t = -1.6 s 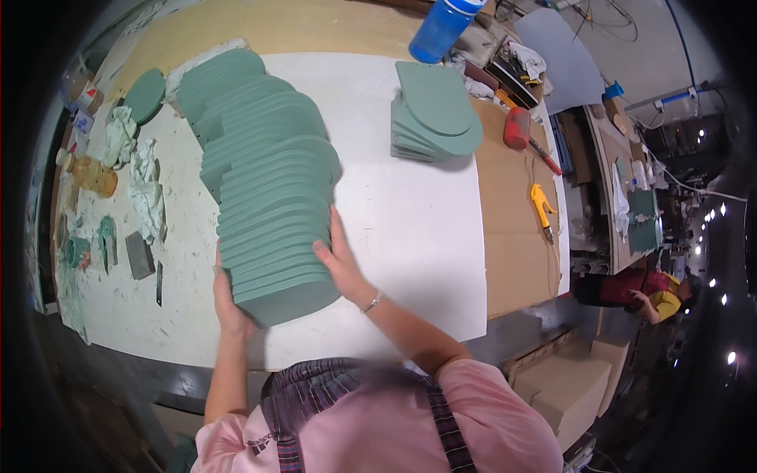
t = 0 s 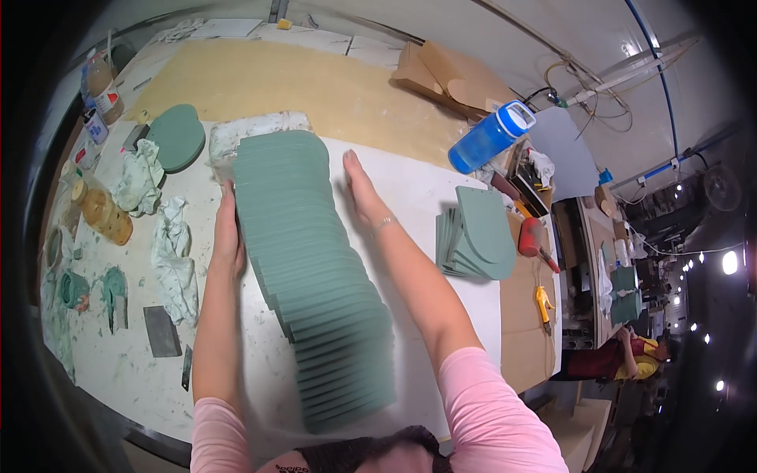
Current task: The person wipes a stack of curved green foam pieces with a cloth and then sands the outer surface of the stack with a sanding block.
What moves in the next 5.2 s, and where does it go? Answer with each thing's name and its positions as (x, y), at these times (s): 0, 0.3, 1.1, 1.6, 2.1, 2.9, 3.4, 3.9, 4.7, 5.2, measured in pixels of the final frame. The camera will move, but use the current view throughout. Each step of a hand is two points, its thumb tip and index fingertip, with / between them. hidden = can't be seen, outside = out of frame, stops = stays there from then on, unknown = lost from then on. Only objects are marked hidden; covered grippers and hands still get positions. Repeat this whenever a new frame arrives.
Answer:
long stack of green arch-shaped foam pieces: (310, 278) (304, 277) (318, 288) (321, 295) (317, 300) (317, 294) (302, 276) (312, 276) (317, 315) (317, 318)
gray sanding block: (162, 331) (162, 331) (230, 339) (308, 286) (252, 268) (295, 306) (206, 184) (246, 184) (317, 387) (330, 382)
left hand: (232, 185)/(241, 181) (236, 189)/(237, 176) (226, 360)/(221, 314) (290, 301)/(318, 280) (245, 283)/(235, 241) (269, 325)/(281, 297) (207, 210)/(204, 172) (238, 213)/(249, 178) (294, 410)/(302, 386) (300, 389)/(309, 367)
right hand: (344, 154)/(352, 155) (304, 163)/(314, 155) (377, 405)/(401, 336) (358, 407)/(392, 339) (373, 286)/(379, 253) (353, 295)/(360, 254) (347, 295)/(356, 259) (356, 300)/(363, 263) (366, 371)/(380, 298) (351, 403)/(384, 329)

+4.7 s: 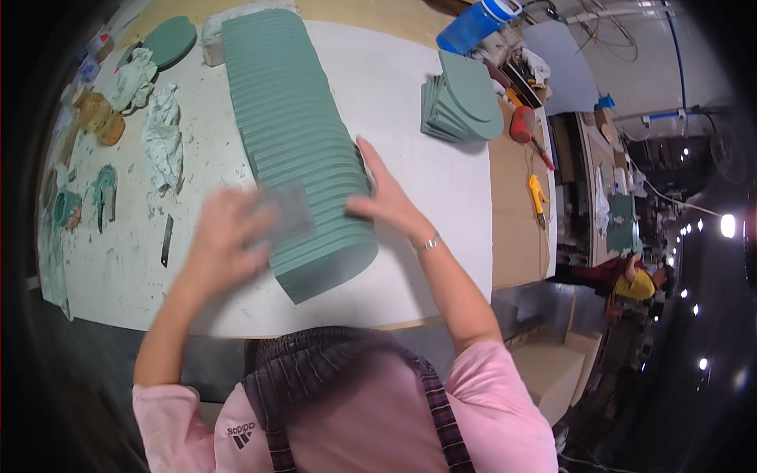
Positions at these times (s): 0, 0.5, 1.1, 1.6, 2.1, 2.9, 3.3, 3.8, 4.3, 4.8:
gray sanding block: (285, 210) (299, 201) (307, 140) (331, 135) (230, 194) stops
thin metal blade: (167, 240) (167, 240) (167, 240) (167, 238) (168, 236) (163, 235) (149, 232) (295, 158) (301, 147) (315, 148)
left hand: (264, 253)/(272, 216) (272, 227)/(281, 192) (275, 168)/(283, 134) (284, 163)/(318, 132) (178, 237)/(166, 217) (162, 247)/(160, 242) (149, 246)/(144, 245) (263, 154)/(281, 142) (274, 153)/(295, 142) (291, 153)/(308, 143)
right hand: (343, 209)/(363, 140) (329, 256)/(368, 177) (326, 256)/(368, 179) (316, 181)/(353, 130) (331, 162)/(348, 133) (353, 161)/(352, 153) (366, 195)/(366, 187) (322, 180)/(352, 143) stops

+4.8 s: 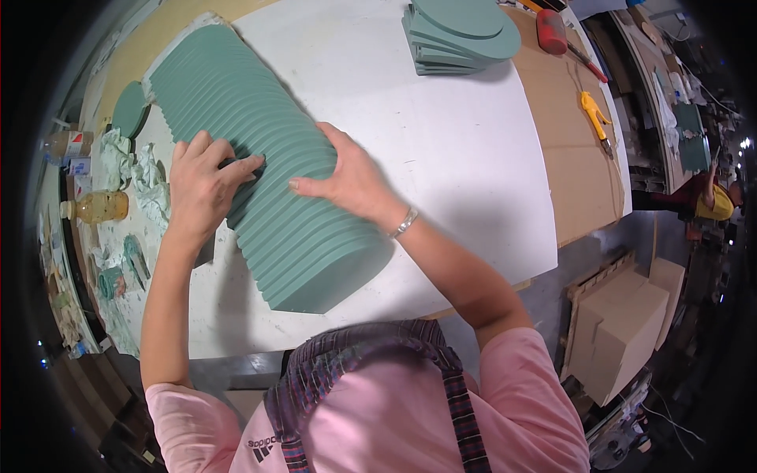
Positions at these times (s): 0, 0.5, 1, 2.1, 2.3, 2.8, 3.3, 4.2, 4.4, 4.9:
long stack of green arch-shaped foam pieces: (270, 166) (271, 169) (269, 169) (273, 178) (272, 180) (274, 182) stops
thin metal blade: (254, 167) (274, 153) (265, 122) (262, 251) (275, 239) (282, 235) (290, 229) (318, 225) (308, 234) (251, 213)
left hand: (248, 175)/(258, 156) (263, 158)/(272, 142) (251, 131)/(259, 113) (256, 257)/(258, 241) (264, 245)/(269, 229) (269, 240)/(275, 225) (280, 233)/(287, 218) (300, 230)/(309, 217) (294, 239)/(302, 227) (236, 222)/(235, 205)
right hand: (293, 190)/(326, 127) (292, 188)/(323, 125) (290, 183)/(321, 123) (334, 261)/(360, 171) stops

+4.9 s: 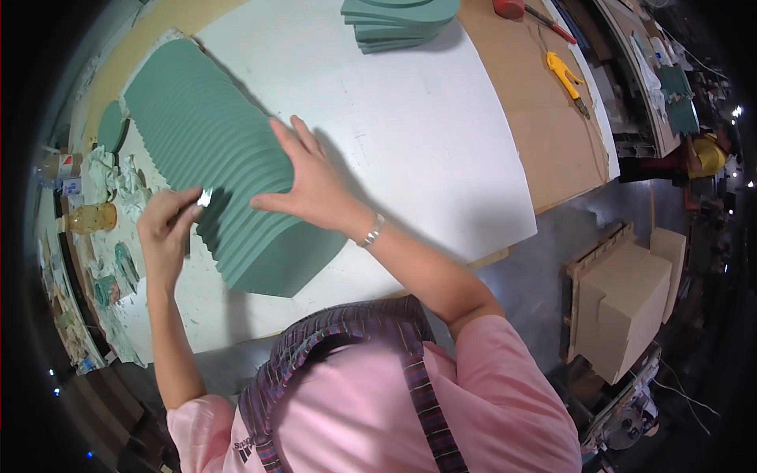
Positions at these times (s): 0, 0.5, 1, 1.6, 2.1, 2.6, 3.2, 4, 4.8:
long stack of green arch-shaped foam pieces: (229, 166) (223, 163) (225, 158) (225, 152) (222, 154) (218, 153) (221, 151) (221, 147) (219, 143)
thin metal blade: (205, 197) (179, 256) (159, 153) (171, 131) (169, 153) (195, 116) (169, 96) (132, 141) (157, 277)
left hand: (196, 209)/(194, 193) (184, 262)/(177, 248) (156, 160)/(153, 149) (171, 143)/(173, 125) (168, 164)/(170, 148) (194, 126)/(197, 111) (167, 106)/(170, 92) (135, 148)/(132, 139) (177, 237)/(163, 219)
right hand: (258, 204)/(284, 120) (262, 181)/(277, 114) (207, 150)/(243, 80) (214, 152)/(251, 81) (214, 156)/(252, 81) (208, 154)/(249, 84) (211, 154)/(250, 82) (218, 149)/(256, 82) (209, 145)/(241, 81)

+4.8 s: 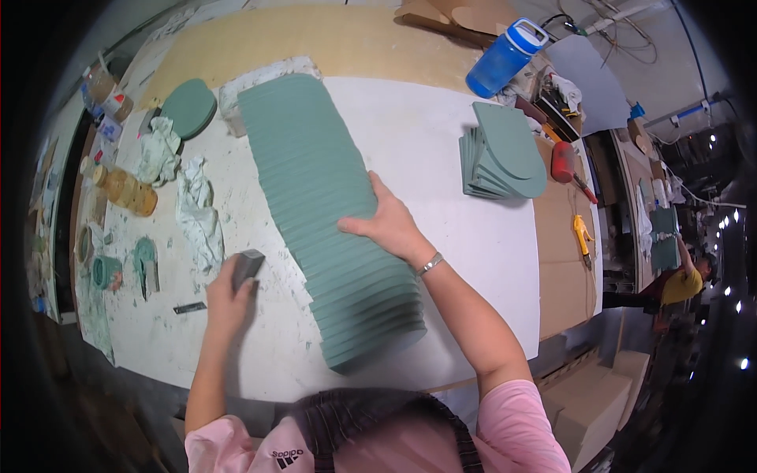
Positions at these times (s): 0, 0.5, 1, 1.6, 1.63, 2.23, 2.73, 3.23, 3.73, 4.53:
gray sanding block: (246, 270) (316, 170) (351, 121) (283, 73) (281, 72) (274, 70) (299, 61) (261, 94) (271, 104) (312, 153)
left hand: (240, 280)/(228, 253) (311, 205)/(329, 176) (320, 127)/(339, 113) (262, 90)/(274, 72) (266, 91)/(280, 72) (266, 91)/(282, 72) (282, 86)/(300, 67) (244, 119)/(263, 94) (261, 120)/(271, 98) (291, 175)/(309, 141)
right hand: (337, 226)/(370, 173) (342, 230)/(377, 178) (345, 233)/(379, 179) (337, 226)/(370, 172) (334, 223)/(368, 168) (285, 130)/(333, 86) (277, 132)/(324, 88) (278, 131)/(325, 88) (396, 177)/(405, 154) (393, 330)/(422, 258)

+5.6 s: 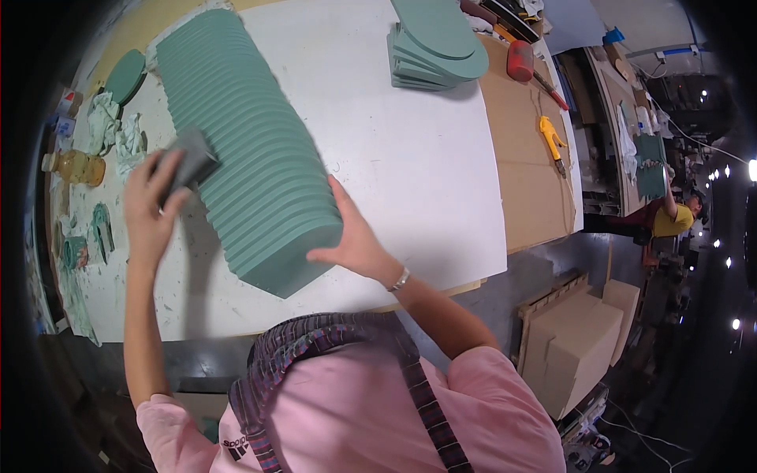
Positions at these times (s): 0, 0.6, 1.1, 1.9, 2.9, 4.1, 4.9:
gray sanding block: (189, 163) (211, 237) (237, 252) (239, 222) (236, 280) stops
thin metal blade: (139, 256) (139, 256) (139, 256) (139, 256) (139, 256) (215, 242) (219, 240)
left hand: (182, 194)/(181, 153) (217, 275)/(203, 240) (222, 269)/(220, 240) (230, 262)/(209, 224) (218, 216)/(212, 213) (210, 235)/(217, 223) (212, 234)/(216, 226)
right hand: (309, 257)/(335, 176) (307, 242)/(334, 174) (315, 239)/(340, 170) (309, 246)/(332, 151) (297, 242)/(321, 156) (287, 242)/(325, 157) unknown

